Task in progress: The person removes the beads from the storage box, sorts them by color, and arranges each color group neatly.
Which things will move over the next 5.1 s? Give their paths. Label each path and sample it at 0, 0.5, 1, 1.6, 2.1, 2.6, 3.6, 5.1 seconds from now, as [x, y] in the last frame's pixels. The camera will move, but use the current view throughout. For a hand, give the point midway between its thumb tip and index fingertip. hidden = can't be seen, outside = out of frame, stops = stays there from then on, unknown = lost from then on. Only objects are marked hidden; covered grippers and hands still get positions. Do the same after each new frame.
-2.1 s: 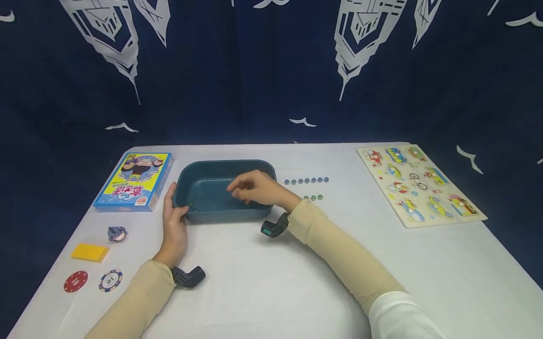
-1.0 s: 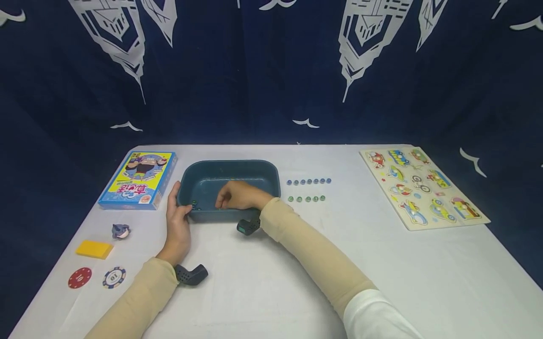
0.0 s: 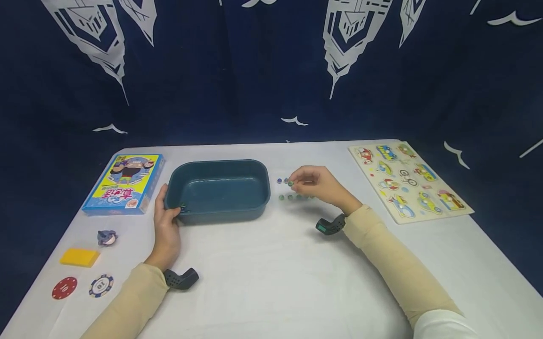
green glass bead: [290, 184] [321, 186] [320, 193] stops
right hand: [297, 185] [326, 188] [326, 195] [326, 191] [302, 175] [243, 181] [200, 212] [262, 174]

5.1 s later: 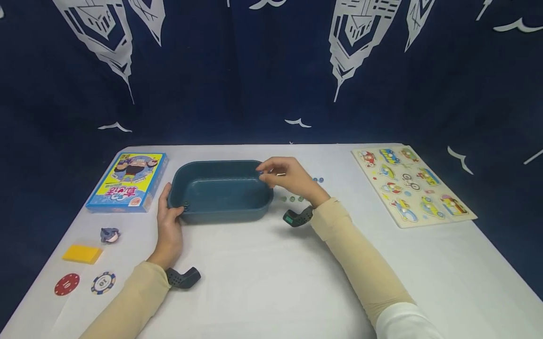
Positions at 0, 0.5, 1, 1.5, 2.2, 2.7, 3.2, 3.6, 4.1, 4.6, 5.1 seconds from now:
blue glass bead: [260, 172] [313, 159] [330, 172] [328, 179] stops
right hand: [266, 175] [320, 161] [337, 174] [335, 180] [335, 179] [328, 166] [280, 172] [237, 188] [205, 207] [200, 212] [201, 212]

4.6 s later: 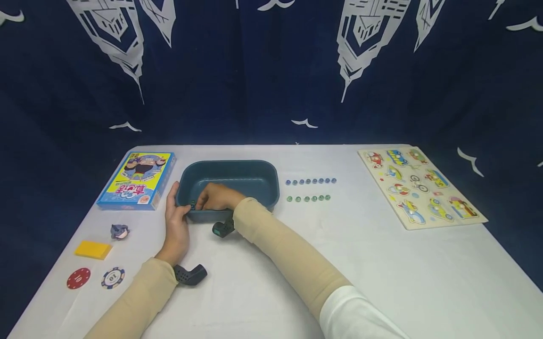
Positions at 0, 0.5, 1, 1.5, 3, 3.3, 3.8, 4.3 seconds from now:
green glass bead: hidden hidden [214, 197] [261, 186] [335, 196] stops
right hand: [207, 211] [208, 210] [220, 194] [266, 189] [342, 196] [342, 195] [331, 180] [265, 180]

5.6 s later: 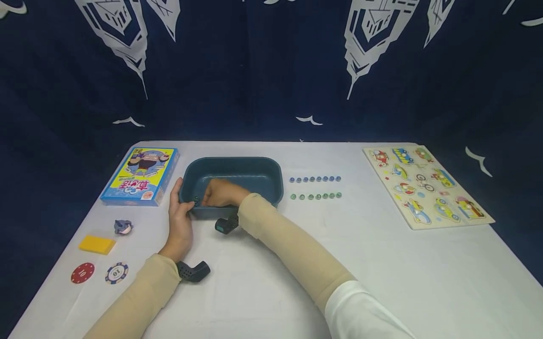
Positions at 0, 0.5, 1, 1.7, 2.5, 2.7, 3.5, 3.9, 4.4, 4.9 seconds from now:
blue glass bead: hidden [227, 185] [281, 174] [344, 158] [346, 178] stops
right hand: [210, 207] [232, 187] [286, 175] [350, 160] [352, 178] [352, 177] [340, 167] [353, 179] [353, 180] [340, 165]

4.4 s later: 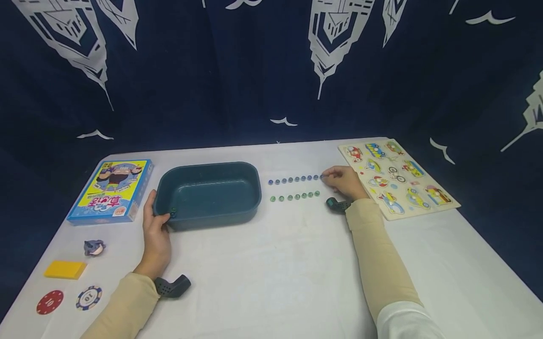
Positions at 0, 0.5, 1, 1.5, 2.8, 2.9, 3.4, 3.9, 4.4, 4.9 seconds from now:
blue glass bead: hidden hidden hidden hidden [178, 206] [183, 203] [238, 180] [289, 161] [321, 163] [329, 175]
right hand: [329, 177] [315, 164] [247, 179] [194, 201] [186, 208] [192, 204] [245, 181] [295, 162] [327, 164] [335, 175]

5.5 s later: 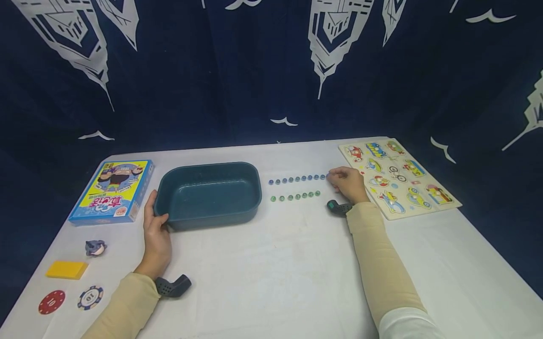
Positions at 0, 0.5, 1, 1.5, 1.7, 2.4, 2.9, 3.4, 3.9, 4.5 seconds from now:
blue glass bead: hidden hidden hidden hidden hidden hidden hidden [234, 198] [300, 163] [338, 169]
right hand: [335, 174] [332, 156] [262, 178] [219, 205] [218, 211] [223, 214] [223, 214] [241, 199] [306, 164] [344, 167]

